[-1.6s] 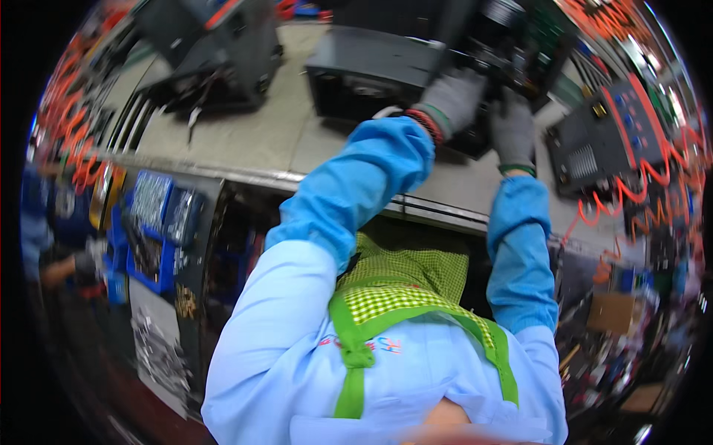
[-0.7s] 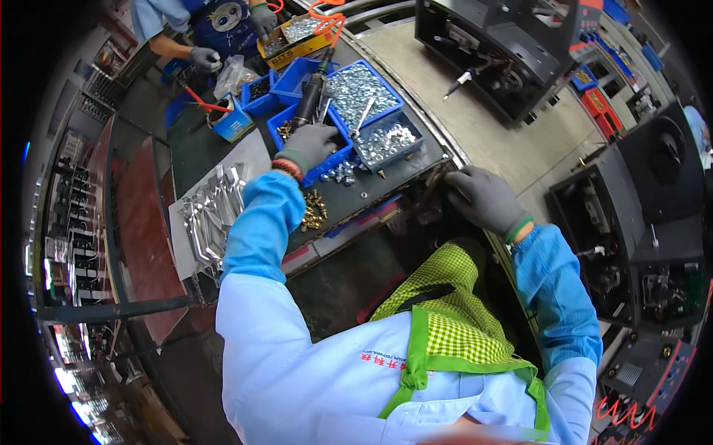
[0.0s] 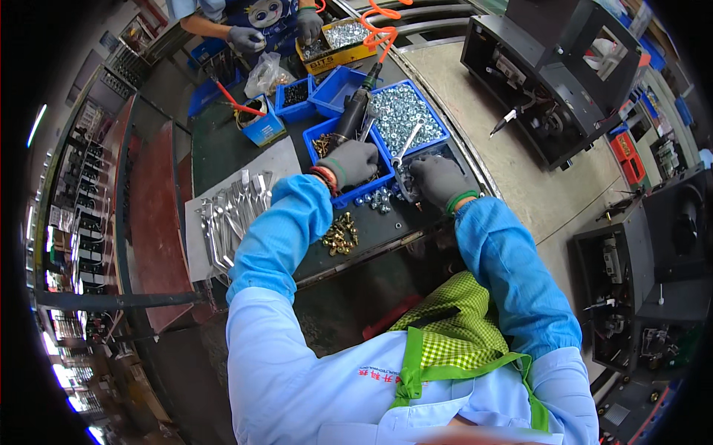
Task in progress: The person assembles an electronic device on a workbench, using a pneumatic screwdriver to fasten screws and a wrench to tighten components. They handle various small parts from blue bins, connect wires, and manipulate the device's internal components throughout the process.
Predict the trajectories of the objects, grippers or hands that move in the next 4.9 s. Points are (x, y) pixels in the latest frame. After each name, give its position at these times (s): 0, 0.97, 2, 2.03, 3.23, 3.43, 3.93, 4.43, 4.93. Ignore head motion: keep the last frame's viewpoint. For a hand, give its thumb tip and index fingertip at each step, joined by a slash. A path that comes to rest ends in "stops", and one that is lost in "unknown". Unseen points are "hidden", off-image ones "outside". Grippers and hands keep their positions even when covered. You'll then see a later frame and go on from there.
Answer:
wire feed motor assembly: (660, 340) (660, 340) (660, 340) (660, 340) (660, 340) (660, 340) (660, 340) (664, 331) (664, 315)
left hand: (375, 169)/(372, 161) (398, 111)/(392, 101) (374, 82)/(370, 79) (373, 75)/(368, 72) (569, 340)/(573, 330) (573, 332)/(576, 319) (576, 330)/(579, 324) (646, 336)/(663, 340) (644, 328)/(658, 321)
right hand: (424, 181)/(416, 173) (460, 212)/(457, 198) (569, 346)/(575, 338) (569, 347)/(574, 339) (566, 361)/(574, 358) (570, 364)/(576, 360) (567, 340)/(572, 335) (599, 348)/(602, 342) (616, 332)/(616, 332)

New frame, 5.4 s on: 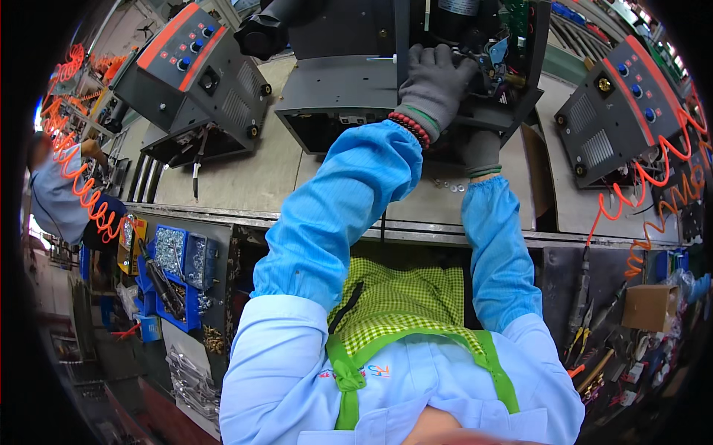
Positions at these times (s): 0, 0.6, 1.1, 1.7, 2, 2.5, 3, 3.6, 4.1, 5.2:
left hand: (464, 85)/(467, 64) (456, 78)/(467, 60) (453, 184)/(454, 176) (458, 185)/(454, 180) (458, 182)/(459, 175) (465, 91)/(468, 78) (483, 93)/(486, 84) (476, 110)/(486, 96) (443, 182)/(443, 178) (484, 86)/(491, 72)
right hand: (455, 126)/(461, 115) (491, 114)/(472, 102) (490, 108)/(479, 100) (479, 111)/(473, 101) (484, 109)/(475, 100) (460, 119)/(459, 110) (454, 125)/(458, 116) (461, 121)/(454, 112) (467, 114)/(462, 107) (454, 125)/(461, 113)

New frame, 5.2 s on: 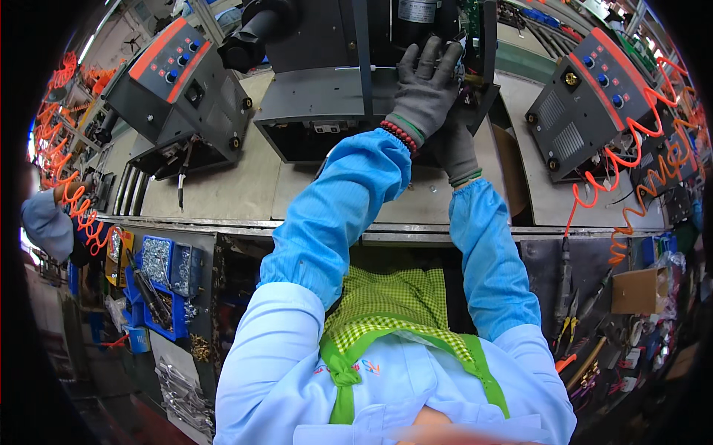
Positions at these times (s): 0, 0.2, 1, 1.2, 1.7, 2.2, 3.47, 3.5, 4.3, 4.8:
left hand: (454, 89)/(460, 76) (456, 94)/(460, 81) (459, 105)/(462, 91) (459, 106)/(459, 89) (458, 108)/(457, 86) (458, 108)/(456, 86) (457, 109)/(455, 88) (457, 109)/(455, 87) (436, 100)/(437, 75) (413, 113)/(419, 95)
right hand: (429, 130)/(435, 118) (432, 128)/(439, 119) (422, 123)/(439, 96) (421, 123)/(437, 95) (418, 128)/(432, 99) (416, 127)/(429, 97) (415, 131)/(433, 96) (416, 130)/(434, 96) (410, 188)/(410, 181) (416, 190)/(410, 181)

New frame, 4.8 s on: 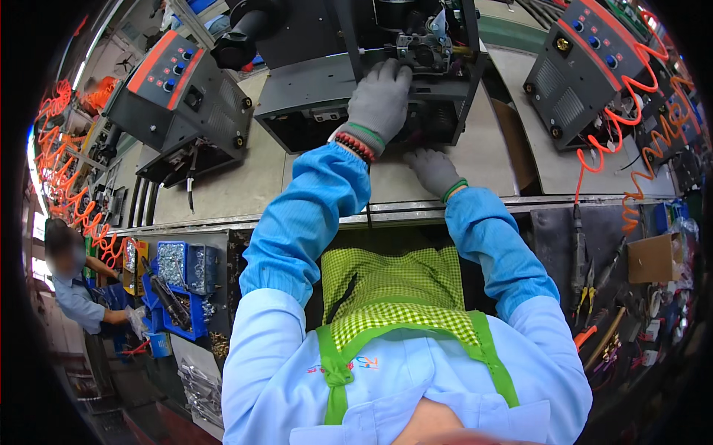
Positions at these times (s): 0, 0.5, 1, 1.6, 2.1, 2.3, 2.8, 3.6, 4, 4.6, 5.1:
left hand: (404, 91)/(407, 73) (400, 79)/(405, 67) (408, 75)/(400, 72) (402, 81)/(405, 70) (401, 82)/(409, 71) (404, 81)/(409, 68) (438, 167)/(436, 161) (415, 137)/(412, 124) (413, 71)/(409, 68) (423, 133)/(424, 123) (425, 166)/(422, 161)
right hand: (419, 168)/(411, 161) (423, 151)/(422, 146) (413, 119)/(413, 113) (405, 118)/(406, 113) (419, 107)/(407, 96) (415, 94)/(403, 85) (417, 97)/(408, 89) (419, 92)/(407, 90) (408, 105)/(403, 90) (417, 95)/(407, 89) (423, 87)/(406, 86)

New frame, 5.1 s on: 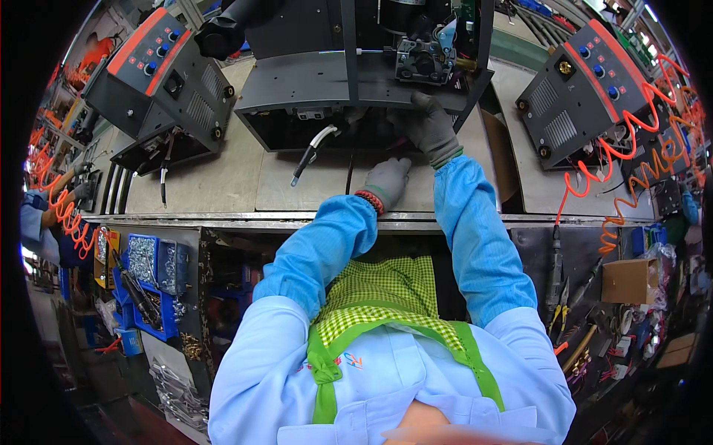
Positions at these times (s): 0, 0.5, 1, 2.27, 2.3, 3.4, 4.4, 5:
left hand: (407, 174)/(404, 169) (405, 82)/(405, 71) (406, 83)/(402, 79) (410, 91)/(405, 80) stops
right hand: (417, 95)/(399, 91) (410, 101)/(396, 92) (392, 119)/(394, 100) (385, 117)/(392, 91) stops

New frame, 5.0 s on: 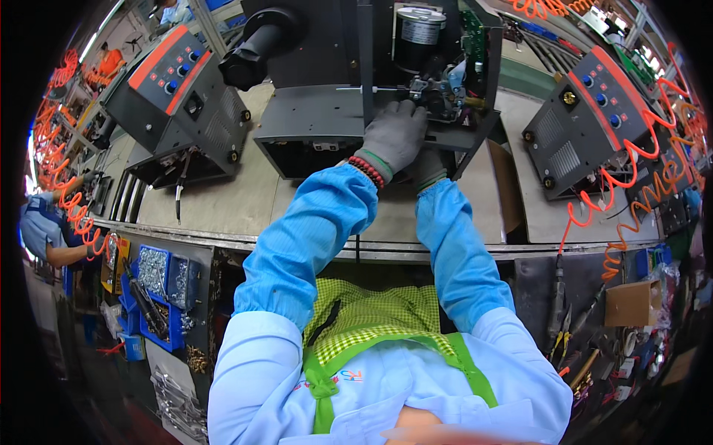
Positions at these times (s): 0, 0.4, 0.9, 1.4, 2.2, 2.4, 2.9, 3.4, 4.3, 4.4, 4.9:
open dark grey welding machine chassis: (370, 91) (370, 91) (370, 91) (370, 91) (370, 91) (370, 91) (370, 91) (378, 87) (390, 77) (392, 87) (369, 89)
left hand: (422, 125)/(417, 117) (423, 126)/(417, 116) (421, 125)/(414, 117) (420, 125)/(416, 115) (420, 126)/(416, 114) (420, 126)/(417, 113) (417, 129)/(415, 112) (374, 120)/(401, 107) (381, 119)/(388, 101) (377, 117)/(387, 98) (377, 115)/(388, 95)
right hand: (393, 143)/(404, 118) (392, 148)/(399, 120) (390, 164)/(394, 140) (390, 150)/(398, 125) (392, 149)/(400, 125) (394, 160)/(396, 142) (396, 159)/(400, 149) (467, 131)/(492, 105) (467, 130)/(482, 107) (479, 150)/(495, 121) (576, 328)/(573, 317)

